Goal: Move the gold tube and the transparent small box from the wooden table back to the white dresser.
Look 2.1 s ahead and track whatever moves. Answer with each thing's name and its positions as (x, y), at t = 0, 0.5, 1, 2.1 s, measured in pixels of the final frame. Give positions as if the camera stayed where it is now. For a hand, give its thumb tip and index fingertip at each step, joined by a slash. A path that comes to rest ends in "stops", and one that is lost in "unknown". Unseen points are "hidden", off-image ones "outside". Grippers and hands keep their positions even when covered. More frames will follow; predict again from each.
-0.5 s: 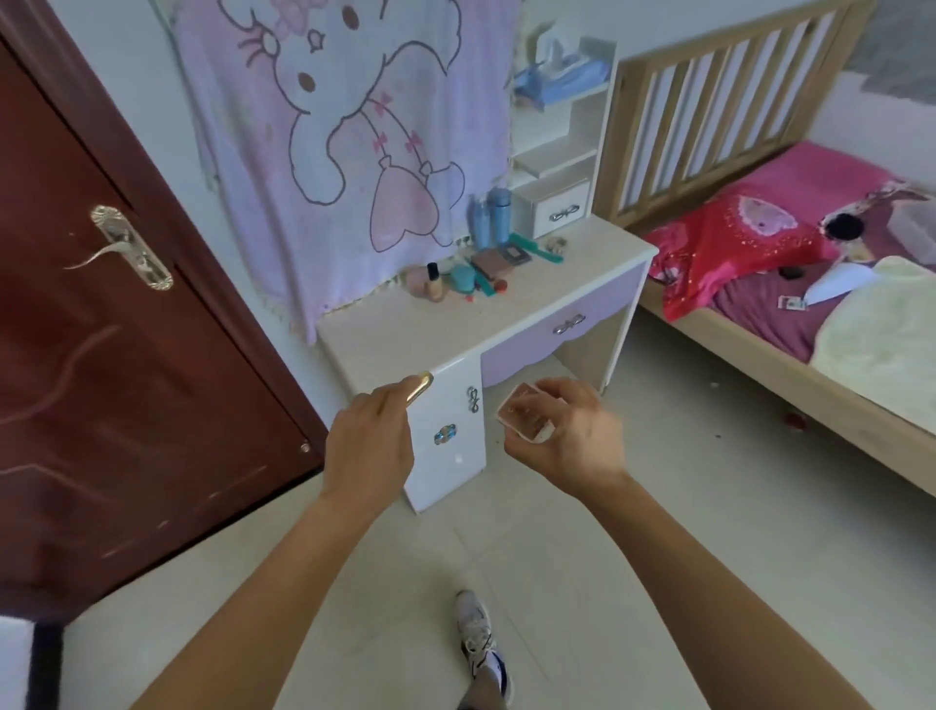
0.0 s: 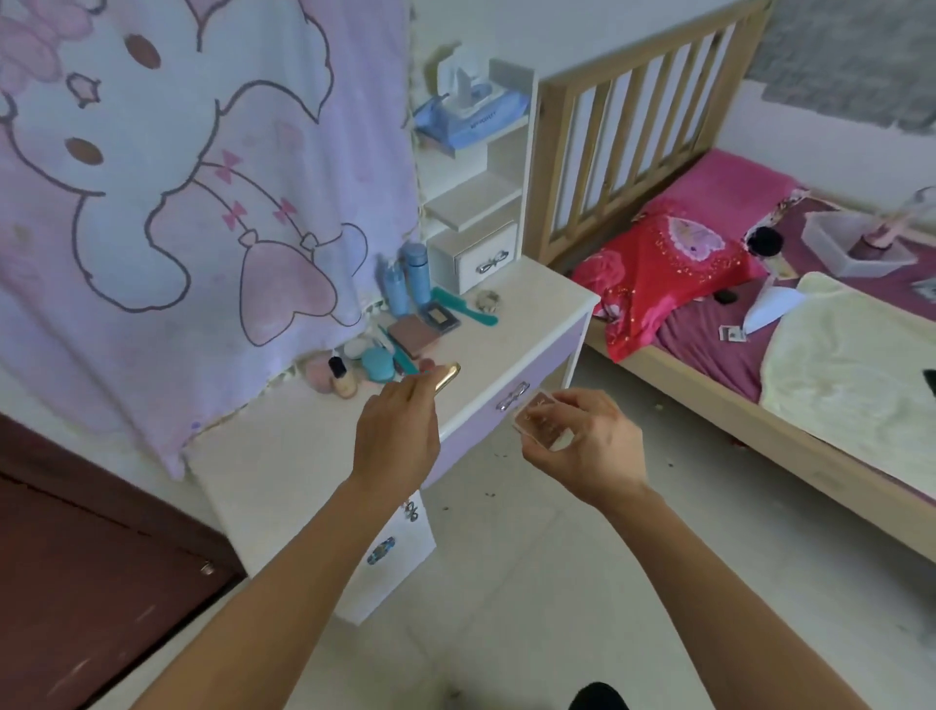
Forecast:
gold tube: (442, 379) (478, 305) (470, 324) (450, 341)
small transparent box: (544, 420) (542, 310) (516, 313) (494, 311)
left hand: (424, 410)/(442, 368) (477, 314)/(474, 297) (473, 331)/(467, 324) (477, 358)/(449, 342)
right hand: (528, 439)/(533, 416) (540, 323)/(540, 311) (518, 318)/(514, 310) (502, 326)/(492, 307)

